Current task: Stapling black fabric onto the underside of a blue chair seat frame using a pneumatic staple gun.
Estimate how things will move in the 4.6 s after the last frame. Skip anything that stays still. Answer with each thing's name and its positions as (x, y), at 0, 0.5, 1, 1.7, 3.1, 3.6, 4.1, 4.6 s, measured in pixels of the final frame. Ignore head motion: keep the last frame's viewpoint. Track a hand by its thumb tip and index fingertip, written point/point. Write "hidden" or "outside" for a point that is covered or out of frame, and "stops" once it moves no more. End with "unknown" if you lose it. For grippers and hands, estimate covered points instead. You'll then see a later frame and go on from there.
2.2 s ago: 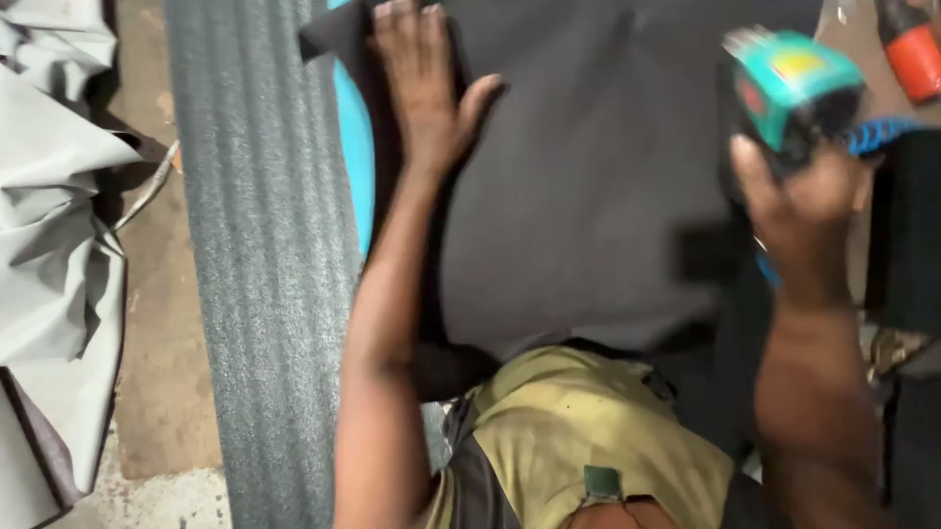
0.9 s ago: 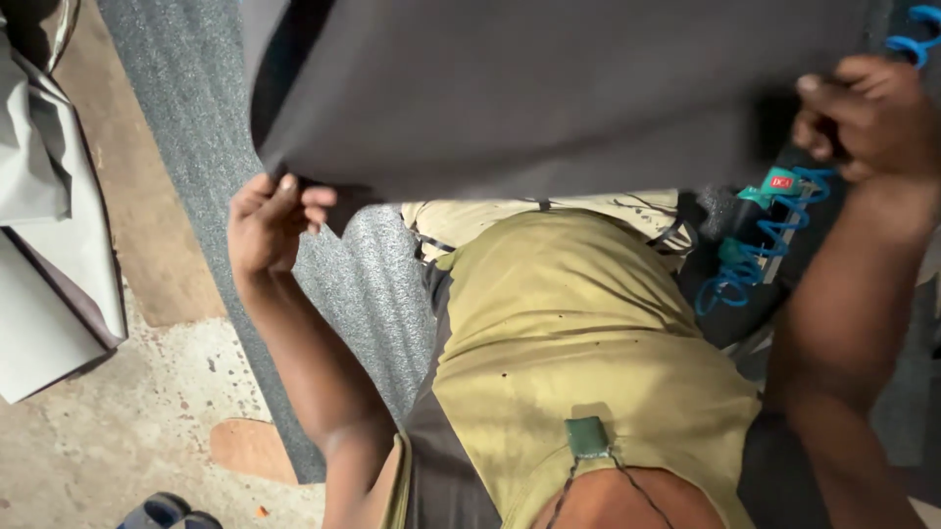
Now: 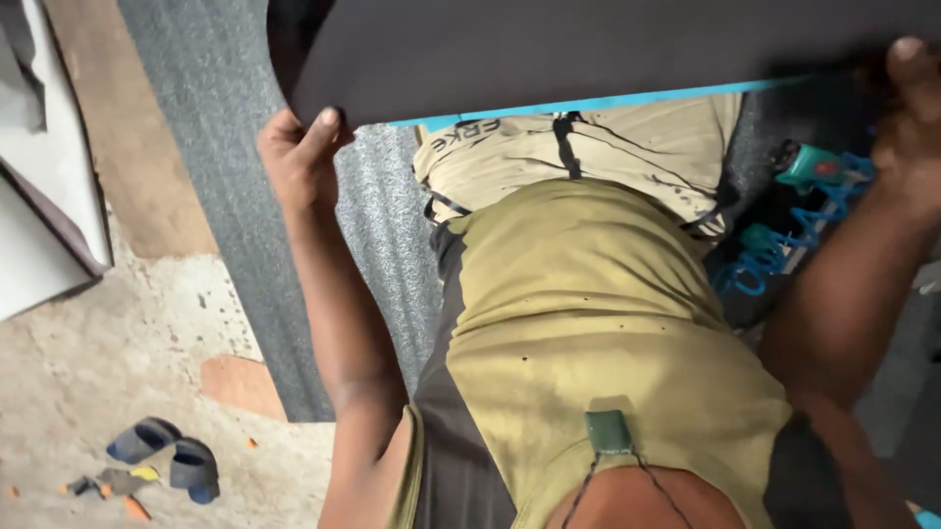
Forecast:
teal pneumatic staple gun: (809, 166) (809, 166) (809, 166) (809, 166) (829, 144) (812, 228) (665, 168) (835, 186)
black fabric sheet: (588, 51) (583, 60) (579, 68) (549, 61) (614, 49) (649, 66) (661, 59) (541, 65)
blue upholstered chair seat frame: (573, 73) (573, 73) (573, 73) (573, 73) (527, 31) (504, 67) (497, 61) hidden
left hand: (329, 111)/(327, 116) (336, 118)/(324, 128) (350, 114)/(331, 128) (341, 126)/(327, 113) (545, 171)/(559, 133) (544, 168)/(555, 129) (552, 183)/(560, 144) (442, 137)/(382, 136)
right hand: (914, 92)/(925, 87) (883, 98)/(909, 79) (884, 72)/(923, 44) (641, 121)/(631, 106) (796, 167)/(880, 147) (810, 248)/(848, 219) (680, 225)/(699, 177) (824, 236)/(851, 227)

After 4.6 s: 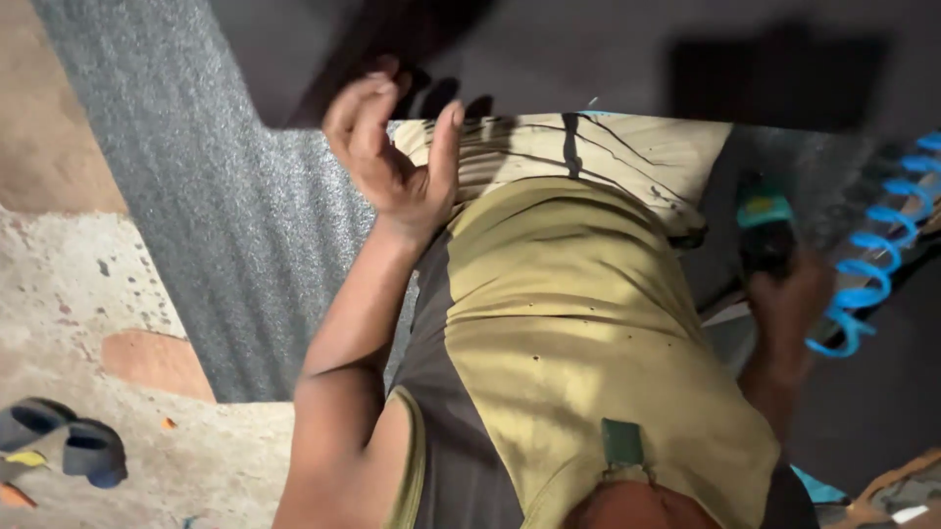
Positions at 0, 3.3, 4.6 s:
black fabric sheet: (573, 56) (657, 61) (619, 72)
left hand: (455, 111)/(397, 97) (356, 55)/(360, 83) (389, 81)/(374, 59)
right hand: (752, 263)/(774, 257) (506, 148)/(493, 102) (732, 239)/(761, 209)

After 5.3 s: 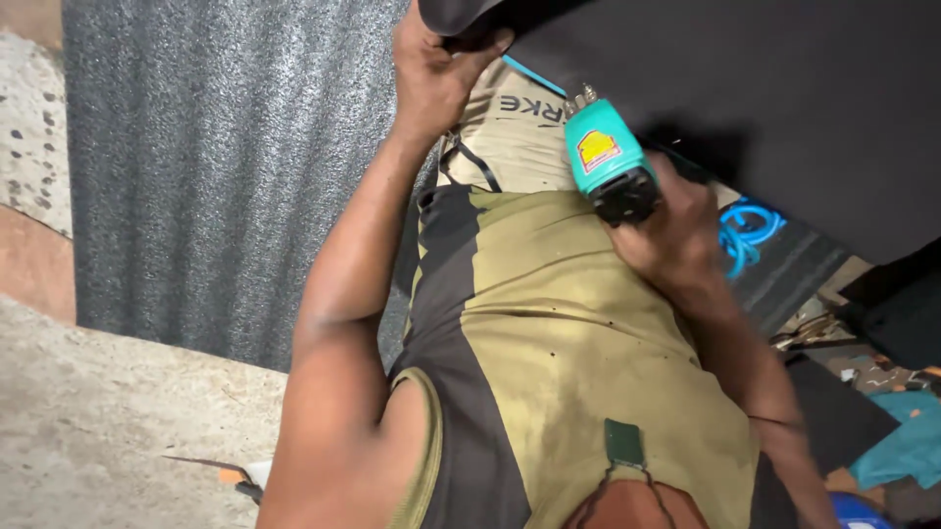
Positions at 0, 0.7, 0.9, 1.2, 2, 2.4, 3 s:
teal pneumatic staple gun: (606, 159) (713, 252) (746, 280) (746, 280) (748, 296) (736, 267) (743, 257)
black fabric sheet: (750, 81) (641, 76) (719, 46) (768, 31) (733, 43) (711, 59) (899, 67)
blue upholstered chair seat frame: (691, 59) (612, 33) outside outside outside (640, 12) outside
left hand: (504, 40)/(486, 9) outside (677, 168)/(745, 116) (693, 197)/(747, 189) (726, 214)/(779, 201) (723, 224)/(775, 197) (717, 87)/outside
right hand: (604, 202)/(629, 177) (704, 259)/(734, 252) (803, 224)/(782, 224) (811, 222)/(792, 230) (731, 295)/(746, 287) (722, 286)/(747, 283) (721, 274)/(767, 267)

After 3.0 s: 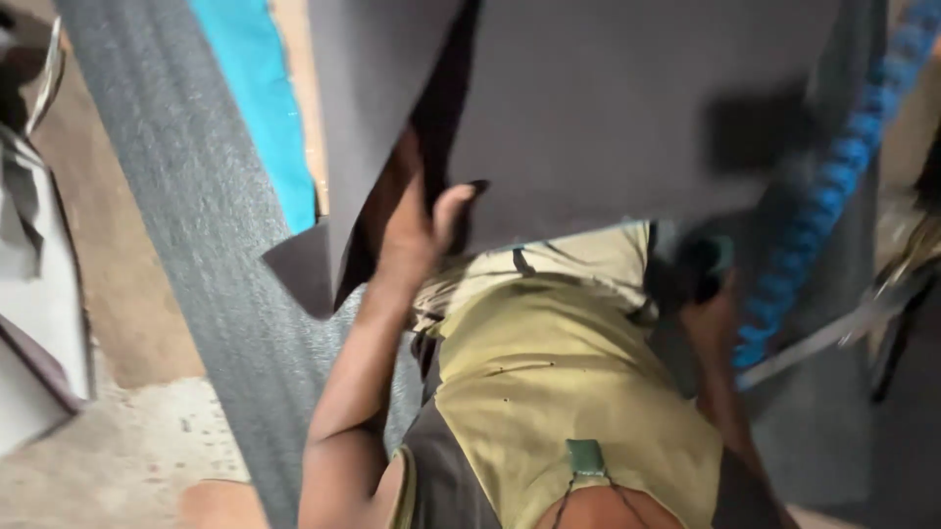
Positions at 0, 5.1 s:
black fabric sheet: (588, 118) outside
blue upholstered chair seat frame: (500, 110) outside
left hand: (469, 190)/(410, 135) outside

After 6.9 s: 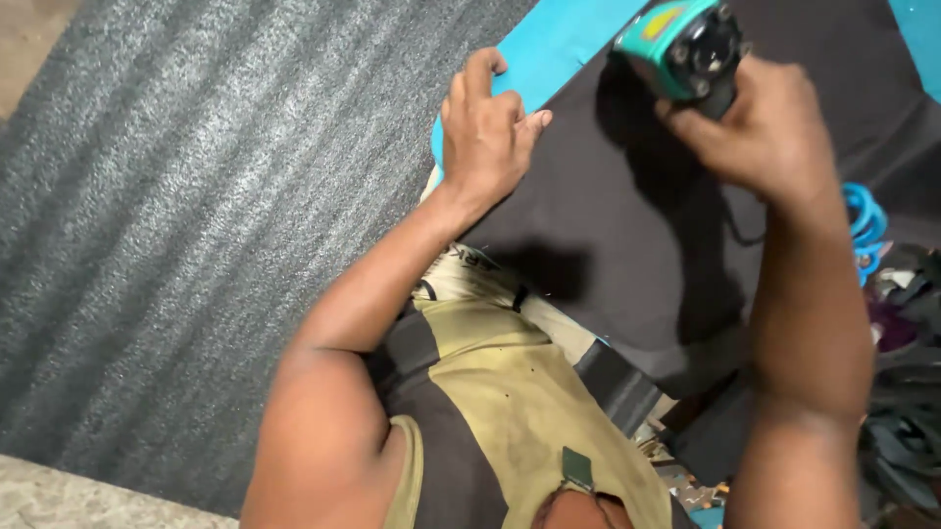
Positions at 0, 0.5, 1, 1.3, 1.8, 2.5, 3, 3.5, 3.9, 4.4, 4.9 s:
teal pneumatic staple gun: (682, 50) (618, 90) (640, 75) (624, 85) (603, 105) (540, 161) (498, 176) (544, 172) (585, 176) (523, 162) (770, 327)
black fabric sheet: (676, 198) (675, 214) (675, 201) (678, 202) (661, 210) (667, 166) (676, 161) (674, 165) (675, 166) (671, 161) (647, 172)
blue upholstered chair seat frame: (662, 154) (658, 164) (663, 159) (665, 160) (651, 167) (648, 149) (650, 147) (644, 153) (638, 148) (634, 145) (623, 147)
left hand: (546, 120)/(514, 131) (543, 122)/(517, 126) (519, 153)/(502, 156) (521, 159)/(495, 163) (506, 182)/(495, 180) (486, 171)/(470, 180) (486, 167)/(467, 177) (492, 182)/(494, 152) (491, 183)/(490, 152) (493, 182)/(494, 153) (470, 205)/(455, 193)
right hand: (672, 107)/(696, 79) (622, 135)/(639, 104) (644, 122)/(664, 81) (633, 126)/(650, 79) (629, 142)/(648, 102) (577, 199)/(594, 172) (539, 208)/(548, 171) (588, 210)/(605, 187) (623, 214)/(632, 177) (540, 194)/(557, 165) (776, 328)/(809, 327)

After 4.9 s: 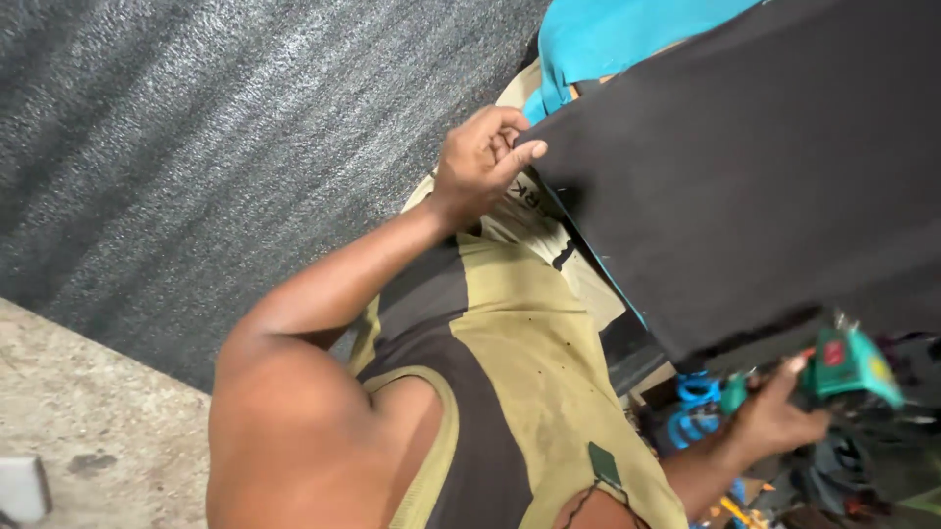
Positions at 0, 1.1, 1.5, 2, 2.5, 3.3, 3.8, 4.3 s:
teal pneumatic staple gun: (841, 370) (632, 341) (632, 341) (632, 341) (632, 341) (632, 341) (641, 339) (893, 394)
black fabric sheet: (750, 169) (771, 190) (785, 198) (767, 207) (765, 209) (590, 202) (717, 234) (751, 172)
blue upholstered chair seat frame: (735, 132) (751, 148) (753, 149) (738, 147) (740, 159) (558, 178) (690, 212) (721, 128)
left hand: (540, 148)/(525, 128) (560, 141)/(555, 131) (598, 237)/(603, 204) (561, 108)/(556, 87) (568, 116)/(570, 58) (431, 99)/(401, 50) (555, 124)/(533, 64) (571, 115)/(544, 27)
right hand: (789, 359)/(818, 365) (782, 378)/(790, 380) (620, 106)/(613, 79) (595, 114)/(590, 103) (594, 128)/(582, 117) (762, 302)/(768, 302) (614, 343)/(614, 348) (838, 433)/(863, 423)

